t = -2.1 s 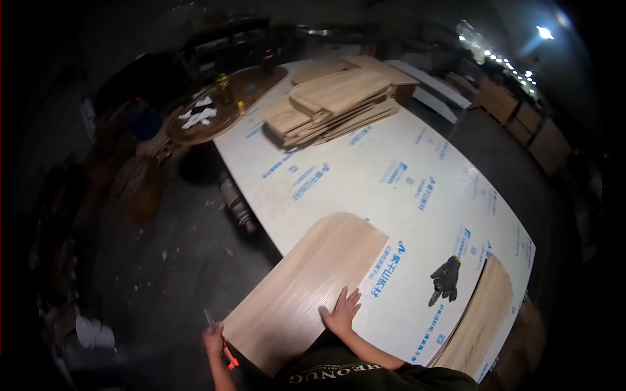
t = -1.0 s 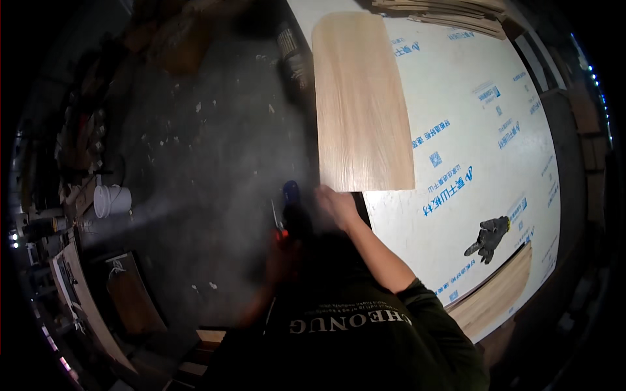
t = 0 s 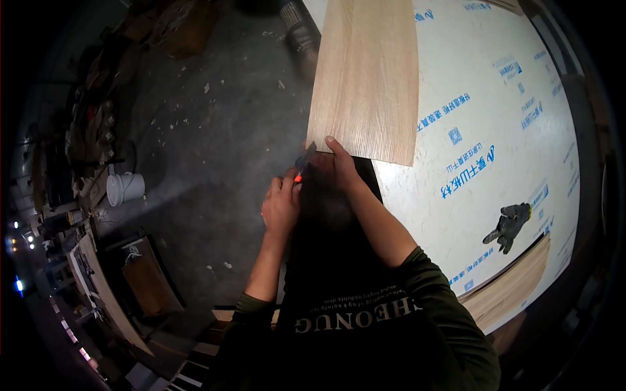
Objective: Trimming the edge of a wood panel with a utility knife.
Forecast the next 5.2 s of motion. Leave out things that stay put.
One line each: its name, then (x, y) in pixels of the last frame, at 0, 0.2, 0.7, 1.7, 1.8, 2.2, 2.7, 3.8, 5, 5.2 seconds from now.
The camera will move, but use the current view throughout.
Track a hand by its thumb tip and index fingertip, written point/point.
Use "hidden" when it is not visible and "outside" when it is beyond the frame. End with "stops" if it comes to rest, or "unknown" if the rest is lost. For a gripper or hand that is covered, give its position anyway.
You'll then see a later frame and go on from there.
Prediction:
wood panel with one rounded corner: (366, 70) (365, 73) (365, 75) (366, 77) (367, 76) (368, 75) (368, 72) (376, 112) (367, 107) (368, 106)
orange and black utility knife: (294, 183) (292, 182) (289, 179) (291, 132) (291, 130) (294, 105) (300, 67) (311, 136) (288, 100) (285, 91)
left hand: (297, 186)/(292, 169) (294, 184)/(290, 167) (291, 183)/(289, 165) (295, 135)/(294, 119) (295, 133)/(294, 117) (299, 107)/(298, 93) (306, 66)/(305, 55) (317, 138)/(314, 122) (293, 102)/(290, 89) (289, 92)/(287, 79)
right hand: (328, 136)/(308, 143) (325, 138)/(308, 145) (325, 140)/(310, 146) (326, 141)/(313, 138) (325, 140)/(313, 138) (325, 142)/(313, 141) (330, 147)/(315, 141) (406, 114)/(434, 108) (404, 111)/(426, 102) (406, 112)/(427, 104)

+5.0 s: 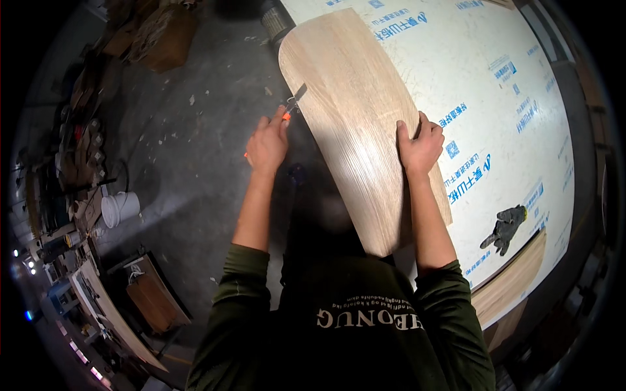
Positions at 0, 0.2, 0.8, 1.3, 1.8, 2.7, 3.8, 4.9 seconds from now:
wood panel with one rounded corner: (362, 122) (362, 121) (361, 117) (365, 120) (387, 151) (381, 149) (382, 147) (381, 143)
orange and black utility knife: (280, 121) (275, 111) (266, 90) (267, 80) (289, 172) (286, 172) (271, 139) (287, 87)
left hand: (285, 123)/(281, 108) (280, 112)/(277, 98) (270, 91)/(268, 78) (272, 82)/(270, 69) (296, 175)/(291, 160) (288, 173)/(283, 155) (275, 141)/(272, 126) (288, 91)/(296, 77)
right hand: (400, 125)/(422, 114) (402, 126)/(423, 115) (404, 131)/(424, 119) (331, 184)/(333, 139) (388, 148)/(404, 114) (364, 98)/(384, 81) (365, 98)/(386, 82) (368, 103)/(389, 87)

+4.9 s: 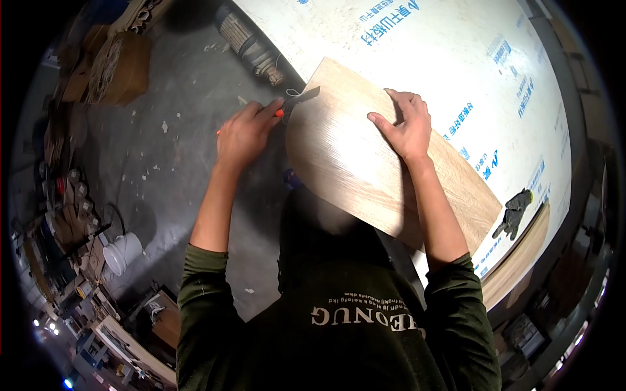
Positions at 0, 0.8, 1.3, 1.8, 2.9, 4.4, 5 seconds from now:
wood panel with one rounded corner: (389, 161) (392, 162) (403, 167) (386, 174) (392, 159) stops
orange and black utility knife: (272, 116) (281, 60) (260, 138) (268, 232) (264, 196) (273, 200) (285, 230)
left hand: (274, 121)/(280, 102) (288, 63)/(293, 51) (279, 134)/(270, 128) (285, 227)/(277, 220) (269, 187)/(260, 186) (282, 185)/(281, 166) (298, 220)/(312, 204)
right hand: (368, 118)/(388, 93) (367, 120)/(386, 96) (398, 188)/(425, 160) (427, 195)/(438, 168) (353, 134)/(355, 106) stops

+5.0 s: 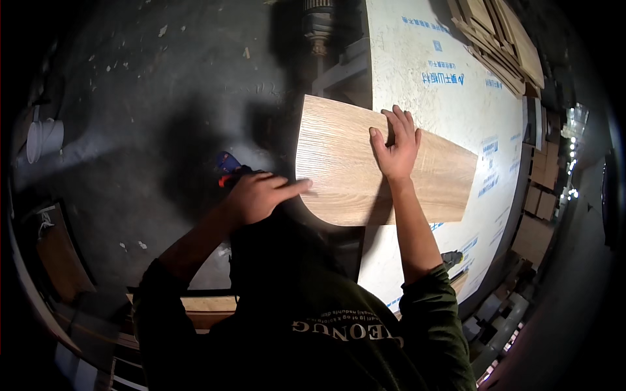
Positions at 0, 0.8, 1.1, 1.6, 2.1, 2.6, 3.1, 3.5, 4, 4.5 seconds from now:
wood panel with one rounded corner: (389, 168) (389, 168) (388, 169) (390, 169) (389, 163) (378, 147) (374, 153) (369, 157) (370, 160) (374, 165)
orange and black utility knife: (262, 183) (265, 117) (261, 209) (265, 193) (295, 201) (302, 51) (273, 73) (314, 47) (272, 89) (283, 124)
left hand: (280, 179)/(311, 169) (293, 119)/(316, 101) (283, 215)/(309, 210) (290, 199)/(310, 187) (295, 178)/(290, 155) (320, 52)/(337, 41) (281, 84)/(318, 85) (329, 54)/(355, 52) (293, 83)/(311, 62) (295, 122)/(327, 116)
right hand: (371, 131)/(385, 113) (370, 128)/(385, 111) (369, 129)/(385, 113) (368, 127)/(385, 111) (414, 141)/(432, 135) (413, 169)/(431, 160) (414, 170)/(432, 162) (412, 170)/(431, 164) (411, 178)/(429, 178) (408, 187)/(425, 191)

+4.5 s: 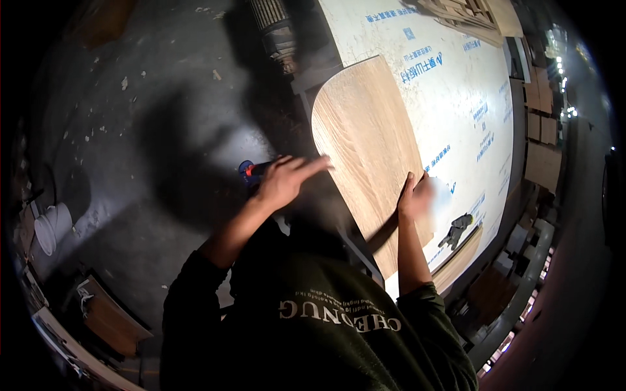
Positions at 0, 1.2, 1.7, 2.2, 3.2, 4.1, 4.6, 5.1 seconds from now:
wood panel with one rounded corner: (374, 161) (373, 165) (380, 174) (383, 167) hidden (387, 159) (382, 171) (383, 171)
orange and black utility knife: (284, 169) (309, 185) (309, 173) (334, 215) (346, 285) (329, 259) (306, 162) (334, 236)
left hand: (294, 162)/(321, 150) (319, 172)/(335, 155) (320, 156)/(328, 140) (343, 202)/(363, 193) (353, 279)/(369, 274) (343, 249)/(356, 237) (330, 151)/(349, 130) (347, 228)/(366, 215)
right hand: (409, 176)/(425, 173) (385, 187)/(413, 167) (401, 238)/(423, 218) (396, 218)/(420, 202) unknown

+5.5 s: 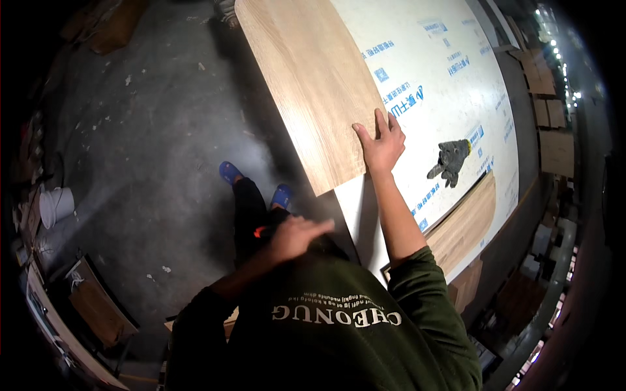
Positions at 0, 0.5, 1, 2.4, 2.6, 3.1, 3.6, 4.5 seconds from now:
wood panel with one rounded corner: (316, 78) (315, 76) (315, 72) (324, 74) (329, 75) (320, 98) (328, 110) (332, 117)
orange and black utility knife: (291, 230) (292, 205) (238, 197) (190, 65) (199, 59) (219, 55) (216, 76) (204, 105)
left hand: (307, 228)/(328, 218) (308, 203)/(323, 191) (243, 192)/(246, 175) (195, 54)/(203, 54) (206, 48)/(211, 47) (236, 47)/(248, 37) (225, 80)/(250, 69) (218, 97)/(229, 78)
right hand: (352, 128)/(378, 113) (354, 126)/(380, 112) (307, 170)/(310, 130) (234, 84)/(248, 49) (262, 35)/(289, 14) (303, 65)/(324, 52) (325, 76)/(344, 66) (330, 112)/(354, 81)

